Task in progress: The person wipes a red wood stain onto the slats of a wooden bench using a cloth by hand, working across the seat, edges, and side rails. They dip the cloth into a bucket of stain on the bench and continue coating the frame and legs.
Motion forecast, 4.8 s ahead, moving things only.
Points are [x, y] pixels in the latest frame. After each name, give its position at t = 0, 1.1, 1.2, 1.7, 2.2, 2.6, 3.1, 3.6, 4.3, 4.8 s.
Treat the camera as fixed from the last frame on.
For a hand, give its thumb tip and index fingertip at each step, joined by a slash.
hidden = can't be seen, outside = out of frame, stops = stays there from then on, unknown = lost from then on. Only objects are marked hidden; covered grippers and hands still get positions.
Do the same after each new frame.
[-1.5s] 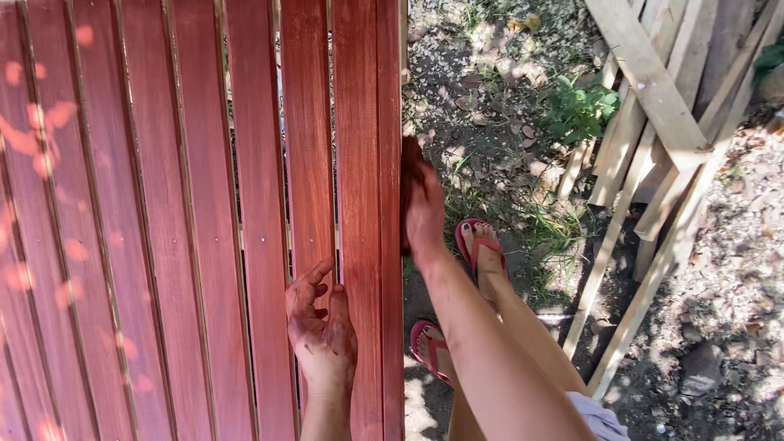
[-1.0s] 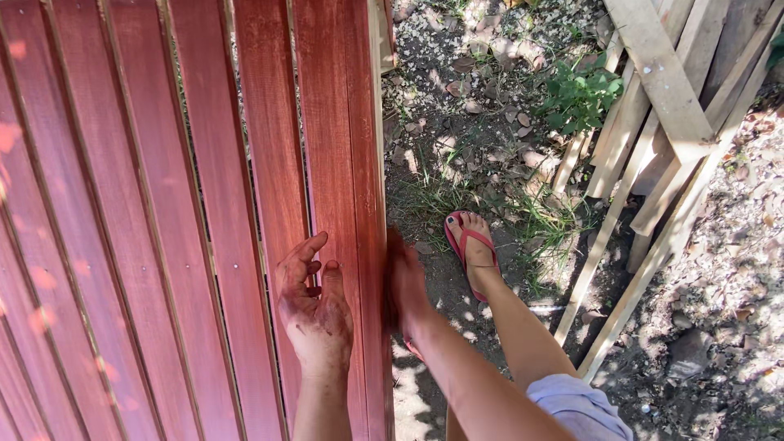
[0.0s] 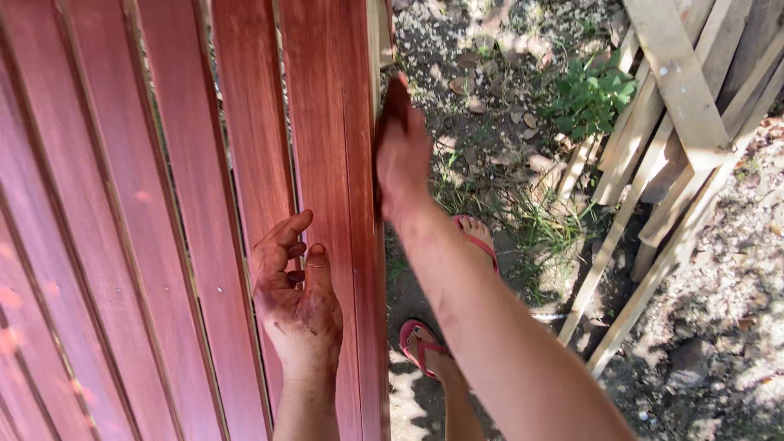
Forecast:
red-brown stained cloth: [390, 129] [380, 88] [380, 82] [382, 45] [379, 48] [376, 55] [377, 23] outside [322, 109] [321, 80]
left hand: [317, 249]/[308, 219] [341, 105]/[328, 80] [333, 106]/[322, 76] [327, 97]/[318, 69] [333, 115]/[323, 86] [328, 138]/[313, 99] [385, 212]/[378, 179] [413, 150]/[399, 130] [331, 143]/[321, 122] [344, 158]/[335, 148]
right hand: [394, 125]/[384, 109] [389, 53]/[382, 51] [387, 45]/[375, 47] [373, 59]/[383, 51] [363, 54]/[371, 50] [361, 46]/[364, 37] outside outside [331, 138]/[321, 113] [319, 107]/[320, 61]

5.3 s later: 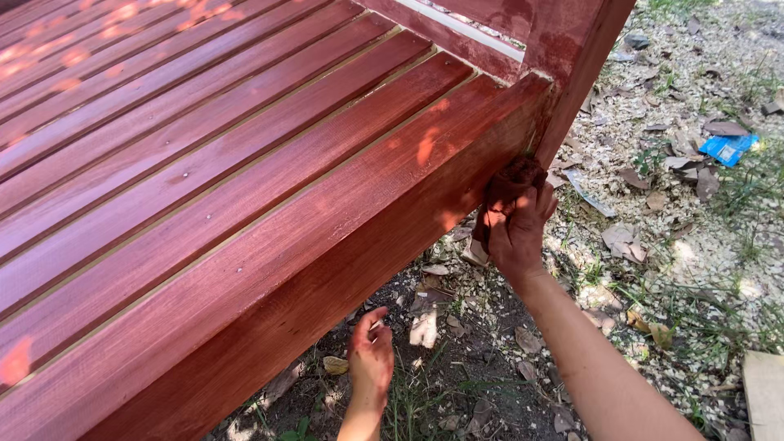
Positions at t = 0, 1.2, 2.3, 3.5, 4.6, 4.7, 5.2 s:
red-brown stained cloth: [508, 194] [538, 193] [517, 208] [501, 254] [528, 252] [517, 261] [544, 275]
left hand: [384, 332]/[384, 317] [479, 276]/[474, 256] [471, 304]/[470, 290] [444, 341]/[447, 328] [443, 297]/[435, 287] [435, 299]/[431, 288] [465, 292]/[461, 274]
right hand: [487, 207]/[497, 187] [542, 185]/[557, 161] [474, 243]/[454, 239] [448, 259]/[434, 246] [484, 264]/[465, 245] [485, 269]/[470, 255] [519, 292]/[500, 290]

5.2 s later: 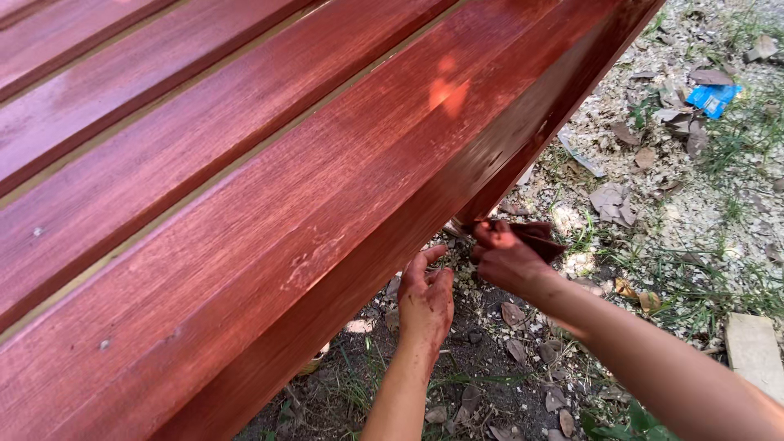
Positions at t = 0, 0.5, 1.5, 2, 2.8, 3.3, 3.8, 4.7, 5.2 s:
red-brown stained cloth: [529, 239] [526, 231] [517, 309] [508, 217] [545, 234] [562, 249] [579, 263] [508, 216] [506, 179]
left hand: [450, 265]/[444, 244] [434, 273]/[425, 253] [454, 266]/[451, 268] [419, 288]/[405, 271] [427, 271]/[425, 268] [408, 275]/[406, 268] [449, 260]/[445, 253] [435, 259]/[432, 247] [411, 278]/[409, 262]
right hand: [503, 258]/[481, 256] [512, 257]/[480, 241] [502, 312]/[453, 267] [450, 222]/[435, 203] [497, 249]/[481, 236] [452, 218]/[432, 206] [568, 248]/[546, 229] [494, 243]/[468, 228] [500, 181]/[478, 164]

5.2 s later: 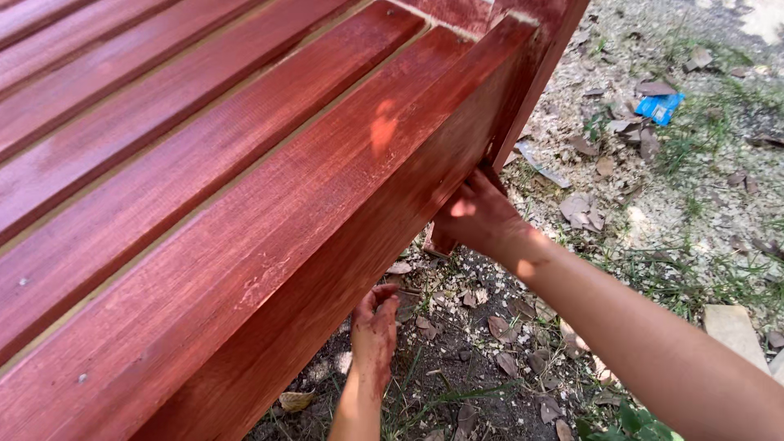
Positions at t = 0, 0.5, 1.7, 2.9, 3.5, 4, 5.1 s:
red-brown stained cloth: [478, 196] [468, 220] [462, 228] [467, 222] [484, 205] [468, 234] [483, 249]
left hand: [398, 298]/[395, 283] [403, 296]/[394, 279] [410, 301]/[408, 293] [418, 288]/[415, 286] [416, 297]/[411, 283] [402, 301]/[391, 286] [420, 284]/[412, 271]
right hand: [472, 198]/[451, 184] [429, 248]/[407, 224] [431, 254]/[402, 242] [432, 256]/[412, 243] [456, 203]/[434, 187] [429, 251]/[410, 240] [447, 284]/[426, 277]

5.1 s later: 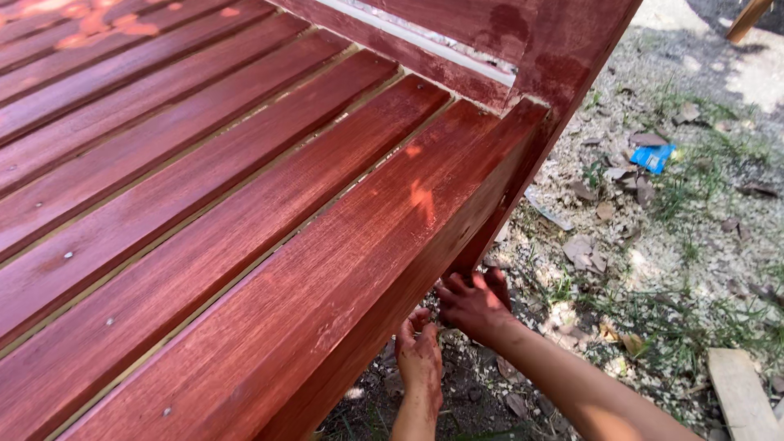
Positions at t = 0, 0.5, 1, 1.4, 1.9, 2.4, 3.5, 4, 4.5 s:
red-brown stained cloth: [492, 287] [544, 316] outside outside outside hidden hidden outside hidden
left hand: [433, 319]/[424, 307] [503, 374]/[492, 360] [439, 393]/[521, 373] outside/[220, 366] unknown
right hand: [458, 320]/[437, 313] [557, 347]/[544, 281] outside/[556, 341] [361, 390]/[353, 266] outside unknown

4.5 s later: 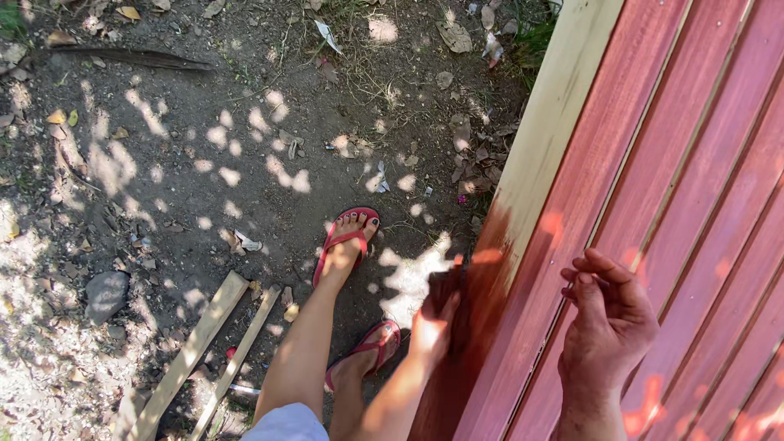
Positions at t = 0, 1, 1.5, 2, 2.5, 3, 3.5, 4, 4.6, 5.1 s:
red-brown stained cloth: [448, 300] [463, 325] [558, 119] [548, 115] [475, 253] [525, 76] [519, 80] [528, 143] outside outside
left hand: [454, 300]/[458, 297] [471, 317]/[460, 301] [559, 123]/[533, 110] [562, 97]/[538, 109] [486, 243]/[464, 230] [529, 77]/[512, 80] [527, 62]/[511, 77] [533, 133]/[508, 119] outside outside
right hand: [588, 273]/[595, 257] [624, 269]/[647, 248] [635, 237]/[664, 218] [654, 232]/[686, 212] [655, 139]/[679, 113] [667, 160]/[693, 137] [667, 146]/[696, 116] [709, 38]/outside [703, 77]/[739, 50] outside

